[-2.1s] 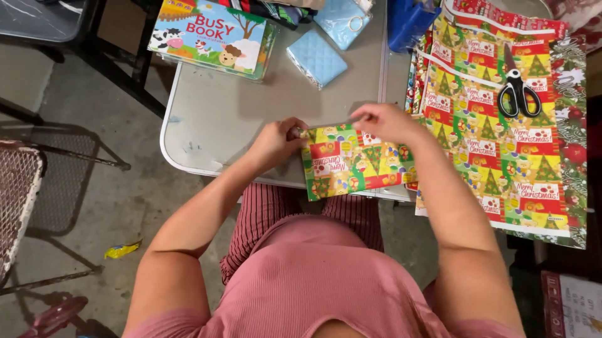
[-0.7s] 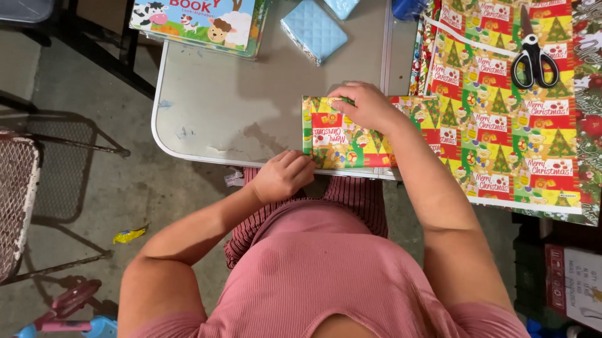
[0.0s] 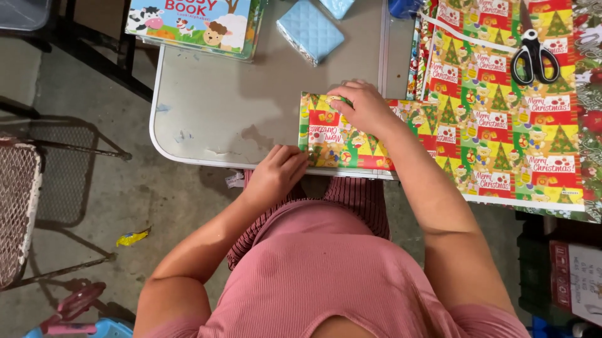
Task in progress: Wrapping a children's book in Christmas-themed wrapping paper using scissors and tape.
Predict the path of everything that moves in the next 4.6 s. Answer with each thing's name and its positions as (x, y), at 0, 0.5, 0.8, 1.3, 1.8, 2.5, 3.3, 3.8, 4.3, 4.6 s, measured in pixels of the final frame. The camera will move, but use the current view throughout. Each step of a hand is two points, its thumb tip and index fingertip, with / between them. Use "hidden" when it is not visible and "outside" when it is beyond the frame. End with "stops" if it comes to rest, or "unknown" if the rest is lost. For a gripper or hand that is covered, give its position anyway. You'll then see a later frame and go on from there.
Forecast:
left hand: (305, 161)/(304, 158) (310, 168)/(306, 150) (304, 154)/(299, 157) (303, 153)/(297, 161) (304, 158)/(299, 161) (311, 167)/(302, 150) (311, 143)/(309, 140) (310, 139)/(306, 140) (307, 135)/(304, 139) (302, 135)/(306, 140)
right hand: (330, 102)/(328, 95) (316, 152)/(319, 147) (315, 152)/(318, 149) (314, 158)/(309, 156) (313, 154)/(309, 150) (317, 153)/(311, 149) (315, 152)/(310, 147) (315, 153)/(313, 150) stops

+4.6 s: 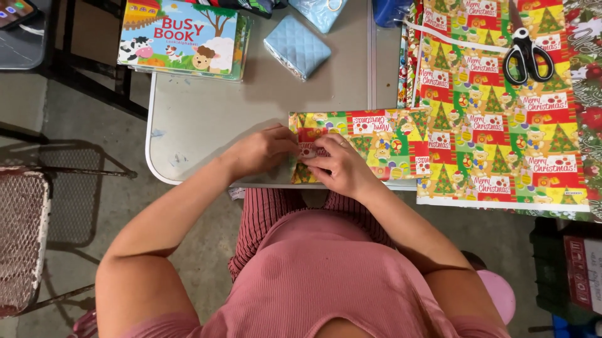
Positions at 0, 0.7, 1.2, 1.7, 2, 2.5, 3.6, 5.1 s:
left hand: (291, 150)/(295, 154) (302, 146)/(293, 148) (295, 142)/(288, 145) (300, 142)/(292, 136) (306, 134)/(296, 135) (295, 133)/(290, 136) (307, 121)/(291, 125) (267, 103)/(271, 112)
right hand: (309, 166)/(305, 163) (310, 164)/(304, 161) (308, 163)/(303, 161) (307, 163)/(303, 159) (305, 164)/(302, 147) (303, 166)/(298, 138) (302, 167)/(298, 138) (295, 113)/(297, 105)

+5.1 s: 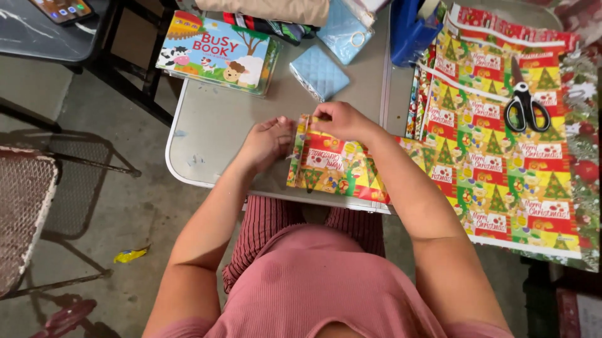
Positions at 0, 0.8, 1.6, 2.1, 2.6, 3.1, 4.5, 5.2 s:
book wrapped in Christmas paper: (357, 164) (350, 168) (352, 168) (349, 164) (336, 160) (349, 152) (339, 138) (339, 128)
left hand: (287, 116)/(290, 125) (297, 116)/(299, 125) (291, 121)/(285, 114) (291, 162)/(288, 155) (284, 120)/(277, 97) (311, 91)/(302, 69) (313, 205)/(320, 201) (326, 196)/(325, 193)
right hand: (311, 129)/(313, 123) (300, 131)/(297, 121) (298, 130)/(291, 115) (307, 120)/(302, 113) (344, 110)/(336, 61) (367, 75)/(365, 76) (353, 208)/(346, 203) (349, 199)/(351, 195)

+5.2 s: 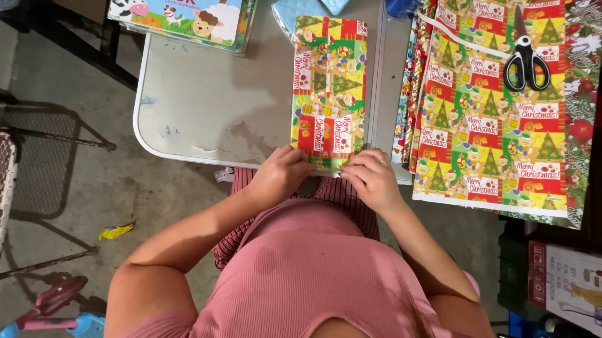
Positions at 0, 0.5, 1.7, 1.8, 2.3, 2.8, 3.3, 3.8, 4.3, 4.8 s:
left hand: (316, 170)/(314, 167) (310, 164)/(305, 162) (307, 176)/(314, 169) (301, 177)/(307, 169) (306, 169)/(303, 168) (312, 166)/(305, 160) (305, 156)/(292, 155) (303, 155)/(291, 146) (309, 173)/(320, 155) (305, 177)/(326, 157)
right hand: (340, 173)/(342, 168) (341, 166)/(349, 166) (351, 172)/(334, 163) (364, 175)/(348, 164) (344, 170)/(342, 163) (339, 160)/(340, 156) (350, 157)/(357, 152) (347, 155)/(353, 151) (369, 162)/(350, 154) outside

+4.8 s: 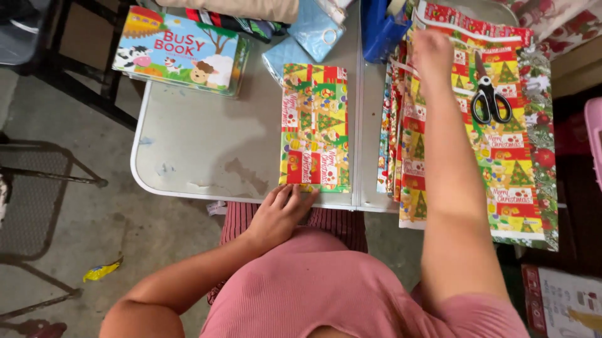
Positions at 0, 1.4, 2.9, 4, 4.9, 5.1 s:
strip of clear tape: hidden (380, 118) (318, 190) (315, 188) (326, 189) (326, 189)
left hand: (297, 211)/(316, 192) (304, 206)/(315, 192) (318, 198)/(311, 187) (303, 187)/(288, 191) (301, 187)/(291, 182) (300, 187)/(290, 184)
right hand: (416, 34)/(416, 31) (392, 87)/(388, 97) (356, 186)/(357, 190) (326, 188)/(343, 193) (348, 184)/(372, 193) (351, 178)/(366, 176)

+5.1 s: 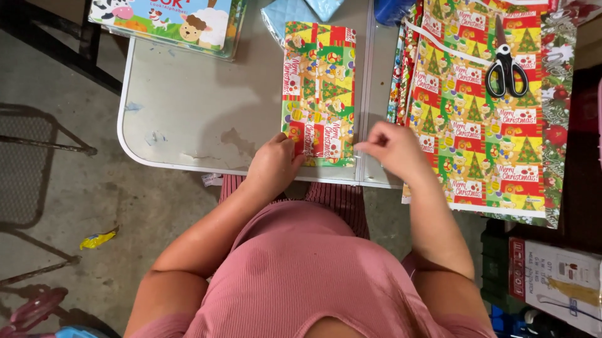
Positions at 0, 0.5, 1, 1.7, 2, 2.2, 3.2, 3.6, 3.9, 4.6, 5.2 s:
book wrapped in Christmas paper: (319, 94) (318, 94) (321, 92) (320, 92) (321, 91) (321, 94) (322, 109) (326, 111) (328, 109) (333, 104) (332, 104)
black and white scissors: (503, 57) (503, 57) (503, 57) (503, 57) (503, 57) (503, 57) (503, 57) (503, 57) (505, 56) (398, 208) (381, 211)
left hand: (301, 158)/(290, 155) (300, 159)/(286, 160) (293, 147)/(275, 147) (310, 189)/(311, 144) (292, 181)/(282, 142) (295, 170)/(284, 134) (335, 177)/(333, 175) (333, 170)/(341, 166) (338, 169)/(341, 171) (355, 168)/(365, 166) (356, 168)/(368, 165)
right hand: (356, 149)/(372, 148) (311, 161)/(319, 142) (299, 159)/(313, 137) (305, 146)/(311, 135) (311, 155)/(319, 140) (350, 142)/(358, 131) (365, 161)/(362, 156) (486, 91)/(496, 85) (497, 78)/(510, 71) (390, 246)/(384, 218) (378, 240)/(370, 217)

